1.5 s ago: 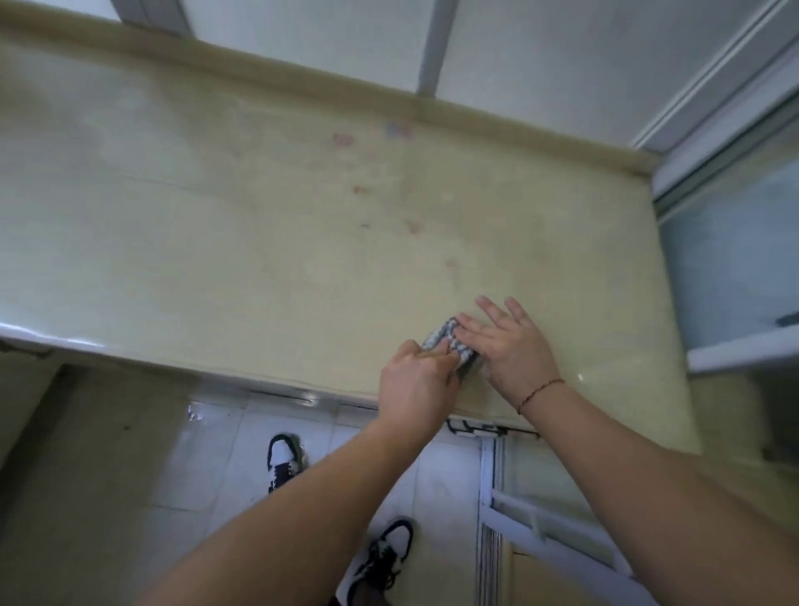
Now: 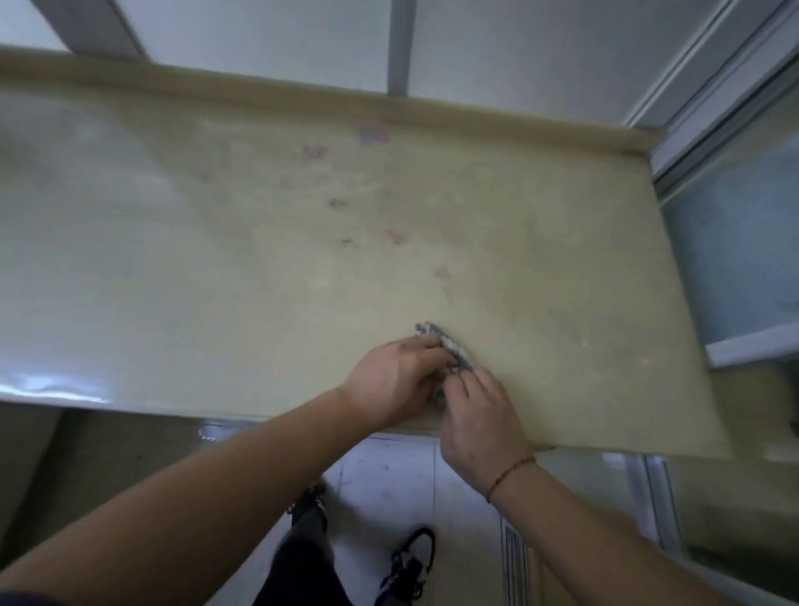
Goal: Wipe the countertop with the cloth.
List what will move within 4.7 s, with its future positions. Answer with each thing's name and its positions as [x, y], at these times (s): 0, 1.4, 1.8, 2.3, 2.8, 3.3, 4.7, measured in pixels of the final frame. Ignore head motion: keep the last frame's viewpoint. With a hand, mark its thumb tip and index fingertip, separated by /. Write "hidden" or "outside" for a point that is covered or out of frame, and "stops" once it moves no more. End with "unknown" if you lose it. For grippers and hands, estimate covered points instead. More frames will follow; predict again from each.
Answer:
gray and white striped cloth: [446, 352] [571, 351] [582, 389] [571, 386] [593, 380] [600, 380] [631, 413]
left hand: [437, 372]/[452, 368] [508, 296]/[514, 304] [502, 427]/[501, 424] [533, 333]/[522, 313] [557, 305]/[549, 283] [532, 387]/[523, 383] [574, 429]/[584, 426]
right hand: [454, 408]/[448, 398] [665, 368]/[663, 354] [676, 469]/[655, 451] [637, 369]/[642, 356] [683, 365]/[688, 360] [672, 461]/[656, 454] [676, 433]/[668, 431]

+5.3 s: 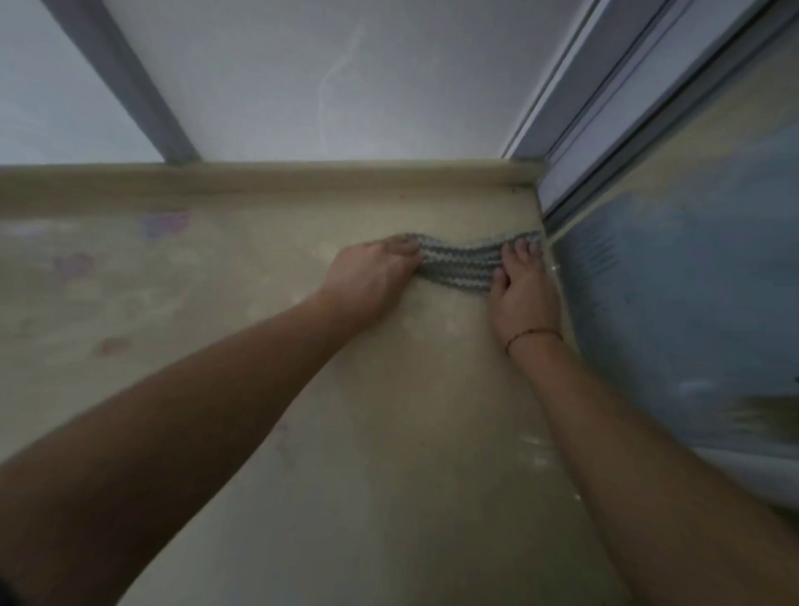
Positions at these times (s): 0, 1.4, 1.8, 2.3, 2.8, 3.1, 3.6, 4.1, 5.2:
gray and white striped cloth: [464, 262] [506, 572] outside [370, 548] [329, 234] [332, 210] [325, 432] outside [140, 256]
left hand: [411, 270]/[418, 265] outside outside [282, 545]/[320, 516] [277, 223]/[280, 217] [268, 191]/[277, 182] [245, 464]/[261, 446] outside [44, 262]/[56, 256]
right hand: [503, 264]/[512, 239] [559, 574]/[552, 548] outside/[419, 579] [405, 553]/[410, 496] [374, 227]/[372, 206] [376, 195]/[378, 192] [378, 429]/[381, 419] outside [207, 250]/[204, 242]

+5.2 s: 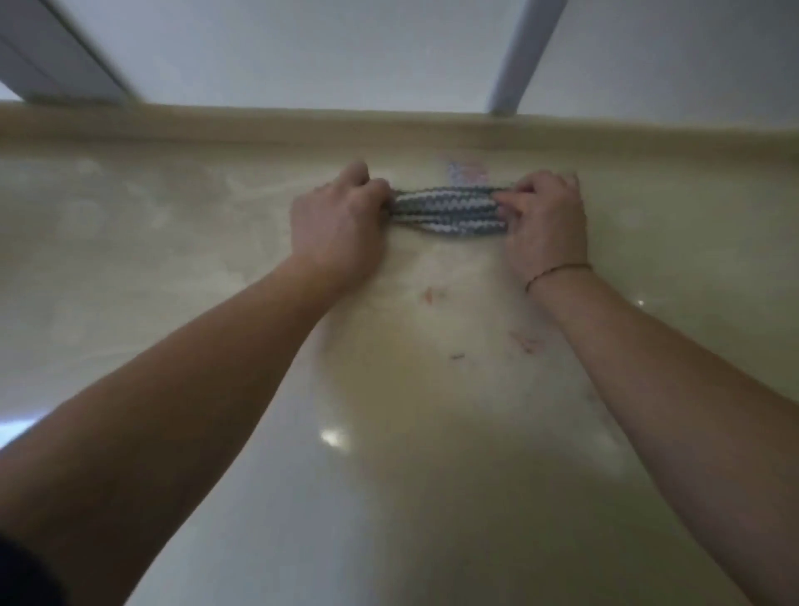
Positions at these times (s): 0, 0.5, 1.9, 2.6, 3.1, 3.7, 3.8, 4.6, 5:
gray and white striped cloth: [449, 210] [435, 200] [260, 466] [266, 163] [190, 409] outside outside [77, 155] outside
left hand: [382, 208]/[383, 204] [364, 200]/[373, 189] [142, 494]/[165, 465] [173, 150]/[191, 144] [96, 432]/[113, 415] outside outside outside outside
right hand: [504, 210]/[497, 202] [496, 194]/[493, 181] [330, 450]/[320, 443] [328, 149]/[330, 135] [259, 423]/[255, 418] outside outside [131, 138]/[144, 131] [45, 151]/[66, 146]

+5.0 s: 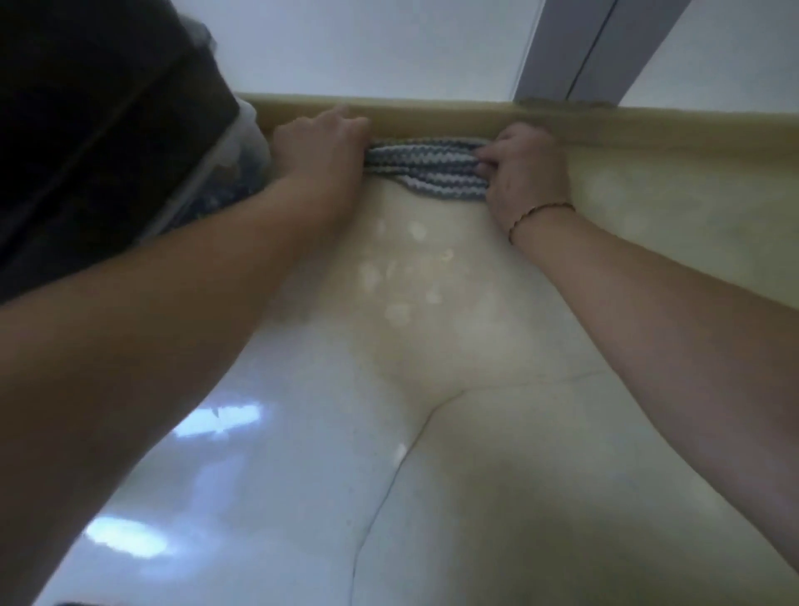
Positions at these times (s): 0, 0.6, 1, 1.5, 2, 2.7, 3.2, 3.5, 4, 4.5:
gray and white striped cloth: [428, 166] [419, 394] outside [219, 577] [274, 288] [167, 566] outside outside outside [129, 582]
left hand: [350, 133]/[357, 139] [326, 392]/[338, 384] outside/[342, 583] outside/[112, 598] [190, 348]/[213, 310] outside outside [39, 537]/[120, 562] [23, 505]/[62, 521] outside/[28, 474]
right hand: [485, 153]/[489, 149] [489, 425]/[485, 428] outside [301, 578]/[272, 593] [327, 256]/[316, 233] [247, 557]/[240, 560] outside outside outside/[170, 595] [196, 601]/[242, 484]

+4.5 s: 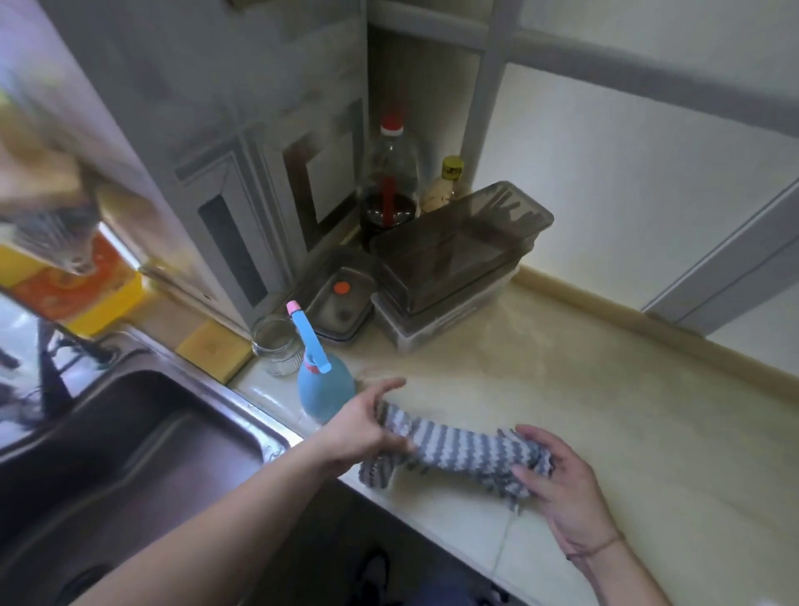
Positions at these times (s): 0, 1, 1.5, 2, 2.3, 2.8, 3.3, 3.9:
gray and white striped cloth: [456, 451] [438, 450] [422, 444] [377, 443] [377, 414] [328, 385] [326, 376] [435, 420]
blue spray bottle with pink nozzle: [325, 381] [325, 381] [325, 381] [325, 381] [325, 382] [243, 369] [262, 372] [323, 384]
left hand: [415, 452]/[407, 387] [413, 439]/[406, 426] [390, 470]/[375, 424] [329, 427]/[311, 416] [344, 365]/[322, 355] [231, 328]/[227, 336] [256, 339]/[253, 348] [327, 365]/[320, 362]
right hand: [498, 467]/[514, 431] [455, 489]/[443, 460] [429, 481]/[407, 449] [387, 471]/[366, 454] [381, 436]/[371, 410] [309, 407]/[308, 394] [307, 411]/[302, 391] [460, 438]/[431, 418]

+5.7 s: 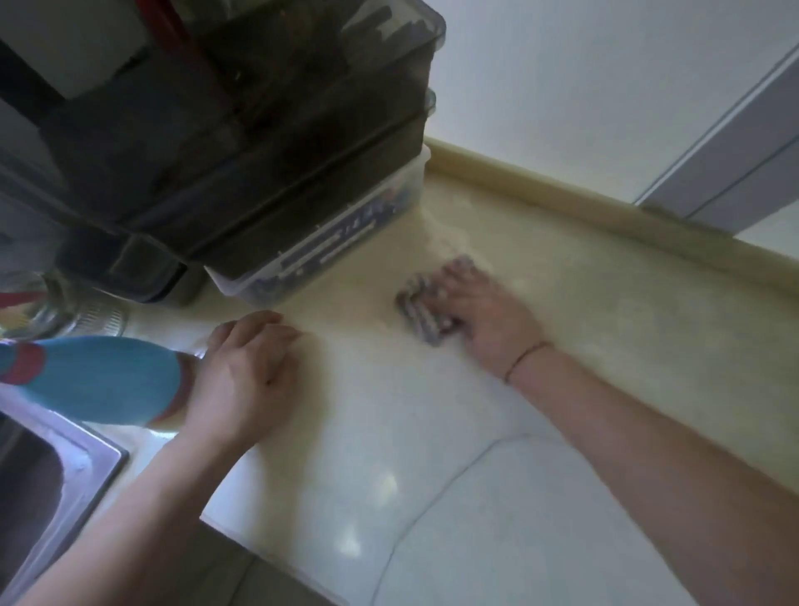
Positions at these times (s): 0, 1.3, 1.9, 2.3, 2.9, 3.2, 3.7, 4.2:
gray and white striped cloth: [432, 302] outside [553, 415] [597, 559] outside outside outside outside
left hand: [287, 355]/[292, 337] [425, 475]/[411, 451] [468, 553]/[471, 529] [531, 582]/[544, 561] outside/[592, 585] outside outside outside
right hand: [448, 328]/[413, 304] outside [573, 447]/[545, 428] [620, 568]/[581, 557] outside outside outside outside

